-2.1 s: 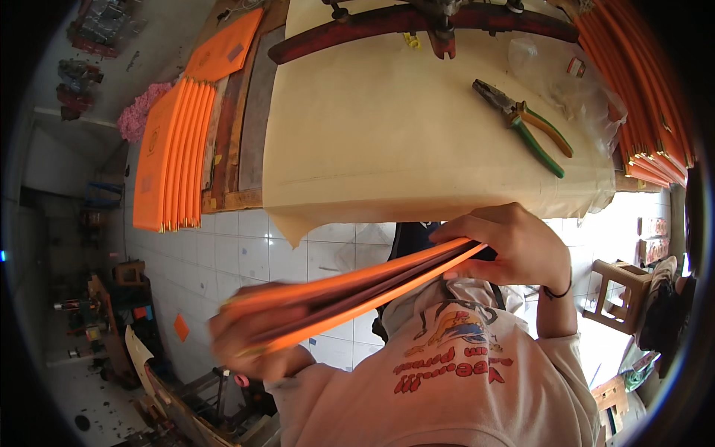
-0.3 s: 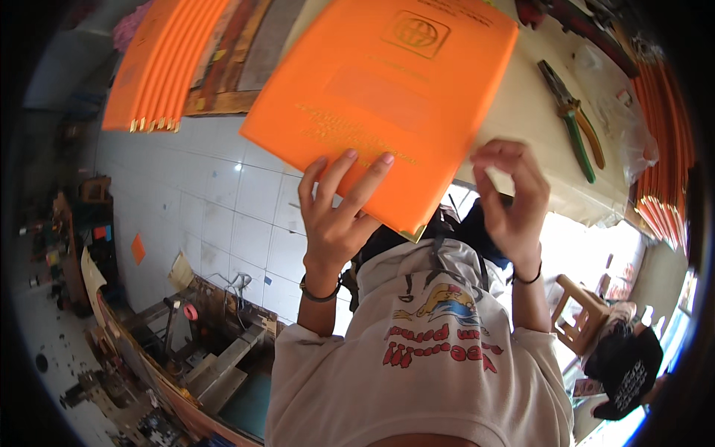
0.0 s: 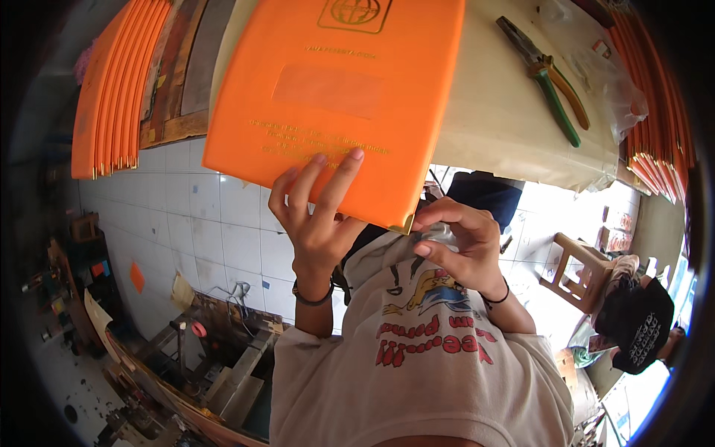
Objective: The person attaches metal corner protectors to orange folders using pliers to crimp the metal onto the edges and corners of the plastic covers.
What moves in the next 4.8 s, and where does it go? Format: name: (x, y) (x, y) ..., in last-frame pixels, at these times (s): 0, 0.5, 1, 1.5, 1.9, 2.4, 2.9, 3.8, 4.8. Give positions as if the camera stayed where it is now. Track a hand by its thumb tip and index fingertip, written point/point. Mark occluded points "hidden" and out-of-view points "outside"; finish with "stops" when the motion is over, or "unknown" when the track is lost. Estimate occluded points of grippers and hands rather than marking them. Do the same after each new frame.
orange folder: (335, 98) (334, 96) (340, 82) (341, 64) (316, 87) (236, 235) (272, 149) (311, 108) (287, 92)
left hand: (373, 193)/(362, 200) (379, 192)/(371, 197) (382, 187)/(385, 180) (369, 182)/(377, 178) (319, 228)/(307, 224) (140, 423)/(104, 400) outside outside (338, 236)/(335, 164)
right hand: (413, 247)/(417, 223) (415, 241)/(416, 221) (428, 206)/(416, 196) (422, 194)/(408, 205) (453, 156)/(435, 146) (459, 128)/outside (403, 289)/(389, 258) (317, 240)/(315, 227) (373, 171)/(352, 180)

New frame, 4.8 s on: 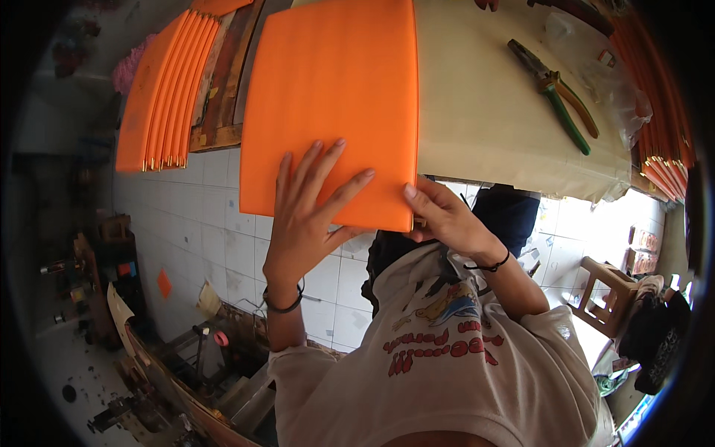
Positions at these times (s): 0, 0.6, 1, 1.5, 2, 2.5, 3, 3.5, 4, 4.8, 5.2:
orange folder: (332, 112) (336, 101) (342, 97) (346, 100) (345, 101) (341, 102) (338, 103) (338, 100) (318, 123) (311, 120) (342, 108)
gold metal corner protector: hidden hidden (472, 191) (443, 205) (443, 193) (439, 192) (432, 189) (427, 198) (301, 267) (277, 258) (235, 215)
left hand: (371, 241)/(372, 176) (433, 203)/(438, 157) (419, 197)/(428, 164) (392, 198)/(401, 174) (400, 197)/(398, 172) (392, 191)/(398, 175) (394, 190)/(403, 174) (397, 198)/(396, 182) (261, 261)/(250, 247) (285, 239)/(256, 221) (243, 209)/(241, 191)
right hand: (405, 182)/(385, 192) (473, 247)/(468, 211) (469, 199)/(458, 175) (451, 201)/(452, 186) (439, 205)/(441, 183) (431, 206)/(437, 186) (423, 200)/(443, 186) (421, 219)/(439, 186) (467, 149)/(467, 148) (462, 63)/(444, 49) (485, 166)/(490, 138)

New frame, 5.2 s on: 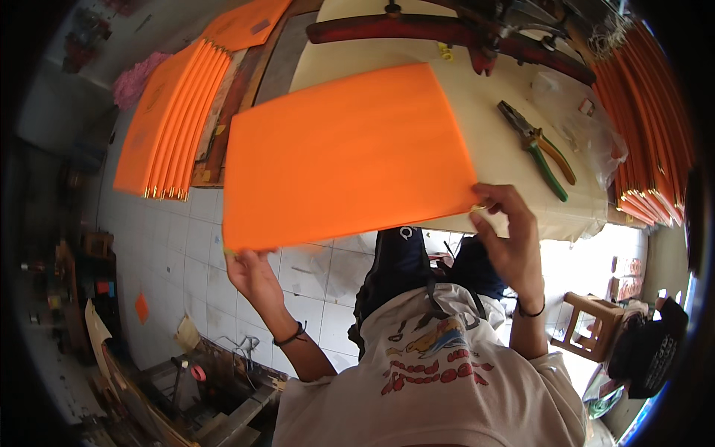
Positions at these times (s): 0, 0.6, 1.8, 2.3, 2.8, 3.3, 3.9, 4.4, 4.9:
orange folder: (346, 159) (353, 144) (343, 168) (348, 169) (350, 158) (362, 147) (361, 142) stops
pliers with green and yellow handles: (535, 141) (535, 141) (535, 141) (535, 139) (535, 142) (524, 234) (510, 247) (494, 245) (493, 252)
gold metal corner protector: (230, 251) (232, 209) hidden hidden (233, 206) (247, 202) (260, 208) (250, 220) (249, 212)
left hand: (245, 247)/(242, 229) (400, 209)/(406, 200) (433, 213)/(439, 199) (442, 224)/(449, 215) (400, 239)/(397, 240) (440, 222)/(442, 195) (464, 198)/(472, 182) (460, 197)/(470, 179) (462, 201)/(467, 185)
right hand: (473, 215)/(478, 190) (455, 225)/(462, 201) (512, 193)/(514, 173) (538, 165)/(554, 141) (541, 170)/(549, 168) (528, 273)/(500, 275) (503, 296)/(489, 273) (481, 285)/(469, 280) (477, 293)/(466, 274)

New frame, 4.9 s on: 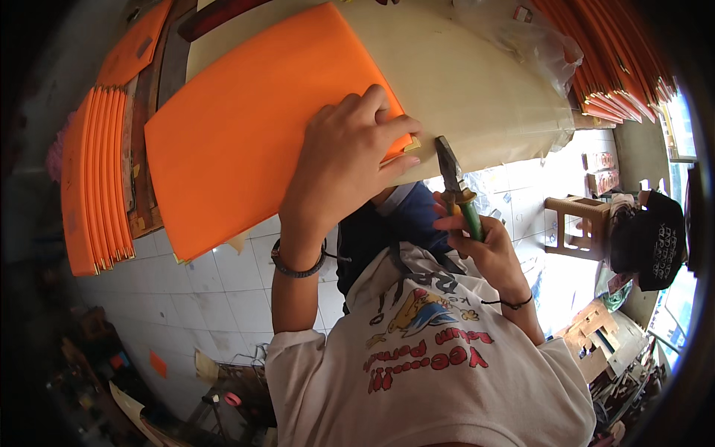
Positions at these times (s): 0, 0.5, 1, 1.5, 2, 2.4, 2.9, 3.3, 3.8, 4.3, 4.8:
orange folder: (268, 125) (268, 127) (275, 135) (274, 134) (278, 132) (283, 128) (285, 132) (282, 135) (281, 135) stops
pliers with green and yellow handles: (459, 194) (460, 198) (463, 203) (470, 198) (470, 198) (470, 209) (465, 214) (458, 213) stops
gold metal corner protector: (180, 260) (182, 254) (183, 257) (180, 253) (168, 255) (181, 244) (187, 234) (185, 231) stops
left hand: (406, 153)/(406, 134) (417, 156)/(415, 137) (348, 225)/(331, 189) (355, 261)/(347, 183) (344, 251)/(341, 167) (349, 162)/(401, 132) (372, 137)/(421, 125) (365, 134)/(423, 127) (379, 134)/(436, 135) unknown
right hand: (455, 242)/(437, 225) (459, 250)/(438, 226) (469, 263)/(443, 235) (478, 261)/(449, 229) (476, 265)/(445, 232) (470, 278)/(443, 235) (466, 280)/(442, 240) (454, 281)/(436, 244) (447, 283)/(434, 242) (443, 278)/(430, 244) (447, 285)/(433, 242)

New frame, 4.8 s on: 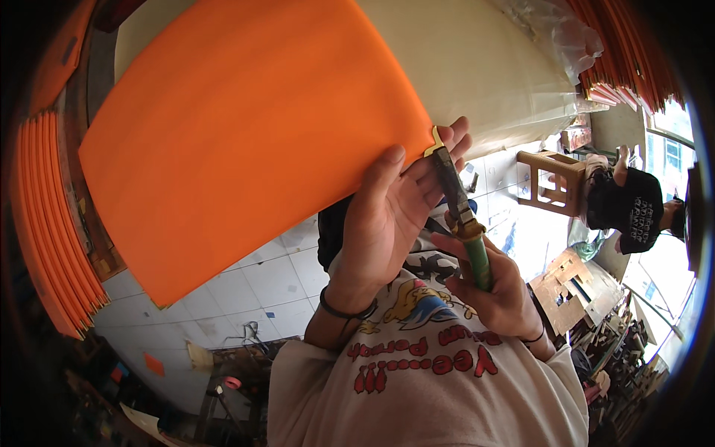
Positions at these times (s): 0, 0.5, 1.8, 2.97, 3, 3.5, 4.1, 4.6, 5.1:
gold metal corner protector: (161, 312) (161, 312) (162, 309) (165, 303) stops
right hand: (454, 288)/(437, 241) (463, 294)/(436, 241) (454, 270)/(443, 243) (457, 286)/(436, 248) (457, 287)/(433, 244) (465, 296)/(433, 240) (465, 294)/(434, 245) (455, 270)/(453, 242) (453, 269)/(452, 240)

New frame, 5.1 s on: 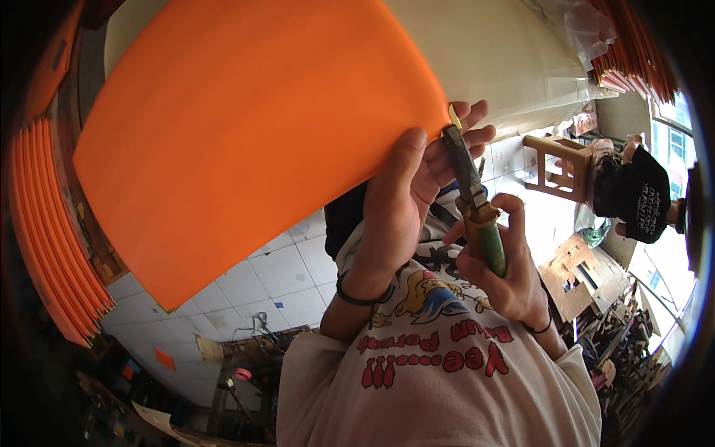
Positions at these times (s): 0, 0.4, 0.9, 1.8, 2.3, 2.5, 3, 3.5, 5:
orange folder: (252, 132) (251, 135) (247, 136) (240, 130) stops
pliers with green and yellow handles: (478, 206) (469, 211) (471, 213) (470, 203) (468, 203) (463, 202) (469, 205) (464, 200) (473, 199)
gold metal corner protector: (169, 311) (170, 317) (167, 316) (162, 319) (166, 320) (168, 326) stops
left hand: (409, 122)/(462, 104) (408, 124)/(459, 103) (406, 123)/(457, 102) (404, 127)/(452, 101) (407, 123)/(455, 100) (401, 123)/(450, 100) (402, 121)/(447, 98) (402, 120)/(441, 95) (402, 120)/(441, 96)
right hand: (468, 260)/(467, 230) (469, 279)/(441, 236) (468, 282)/(441, 237) (463, 258)/(458, 231) (458, 251)/(462, 224) (465, 266)/(459, 245) (465, 280)/(443, 232) (460, 267)/(447, 235) (463, 277)/(444, 229)

